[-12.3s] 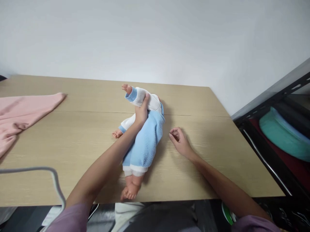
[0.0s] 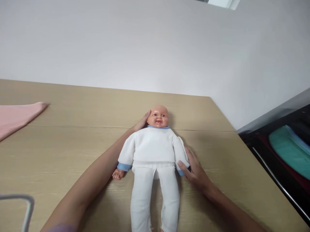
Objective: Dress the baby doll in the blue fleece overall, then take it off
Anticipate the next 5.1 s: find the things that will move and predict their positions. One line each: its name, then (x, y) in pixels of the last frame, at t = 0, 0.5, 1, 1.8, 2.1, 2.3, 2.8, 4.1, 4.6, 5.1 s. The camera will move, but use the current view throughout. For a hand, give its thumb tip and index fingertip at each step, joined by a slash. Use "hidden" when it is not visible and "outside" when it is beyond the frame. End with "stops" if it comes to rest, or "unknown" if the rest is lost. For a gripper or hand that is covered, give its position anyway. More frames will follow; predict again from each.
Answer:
left hand: (150, 109)/(161, 116) (152, 113)/(158, 112) (152, 111)/(161, 114) (152, 111)/(160, 113) (153, 111)/(160, 113) (153, 111)/(159, 113) (153, 111)/(160, 114) outside outside outside
right hand: (178, 162)/(179, 147) (179, 163)/(183, 145) (179, 163)/(183, 145) (179, 163)/(183, 146) (179, 163)/(183, 145) (179, 163)/(182, 145) (178, 162)/(182, 144) outside (214, 229)/(206, 218) outside/(206, 224)

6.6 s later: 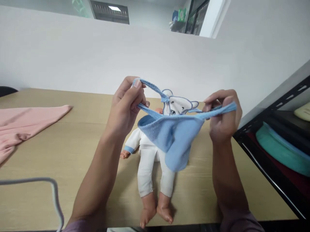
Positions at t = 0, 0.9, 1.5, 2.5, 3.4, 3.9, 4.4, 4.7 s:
blue fleece overall: (173, 132) (172, 150) (167, 164) (166, 151) (164, 171) (159, 196) (156, 214) (154, 211)
left hand: (144, 77)/(141, 93) (174, 129)/(174, 132) (164, 146)/(162, 135) (154, 123)/(152, 128) (158, 152)/(155, 156) (153, 197)/(150, 199) (145, 209)/(143, 202) (141, 206)/(139, 206)
right hand: (229, 96)/(205, 104) (189, 158)/(170, 120) (173, 122)/(176, 120) (167, 144)/(158, 131) (182, 197)/(158, 164) outside/(148, 195) (156, 207)/(152, 197) (156, 207)/(154, 193)

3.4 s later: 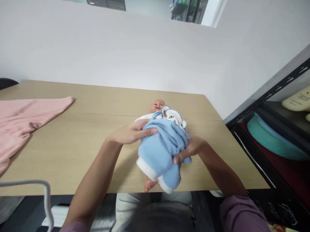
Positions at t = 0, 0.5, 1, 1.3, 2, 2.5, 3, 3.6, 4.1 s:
blue fleece overall: (163, 147) (158, 166) (156, 183) (154, 181) (153, 182) (154, 180) (154, 170) (160, 169) (163, 166)
left hand: (158, 131)/(155, 137) (154, 165)/(151, 170) (147, 179)/(145, 176) (144, 177)/(142, 178) (142, 178)/(141, 164) (143, 177)/(143, 165) (143, 166)/(144, 161) (143, 149)/(143, 145) (172, 150)/(172, 149)
right hand: (176, 165)/(158, 144) (156, 190)/(150, 167) (156, 179)/(153, 172) (156, 179)/(155, 170) (157, 183)/(154, 166) (159, 185)/(155, 169) (159, 174)/(155, 166) (170, 167)/(166, 157) (169, 171)/(163, 155)

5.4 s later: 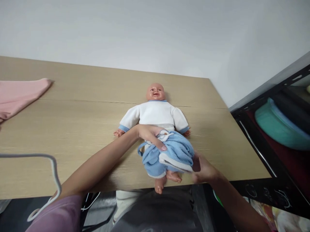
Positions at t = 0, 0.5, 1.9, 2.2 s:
blue fleece overall: (166, 153) (171, 157) (175, 168) (177, 169)
left hand: (167, 153)/(166, 152) (185, 155)/(189, 153) (170, 166)/(175, 151) (172, 167)/(177, 151)

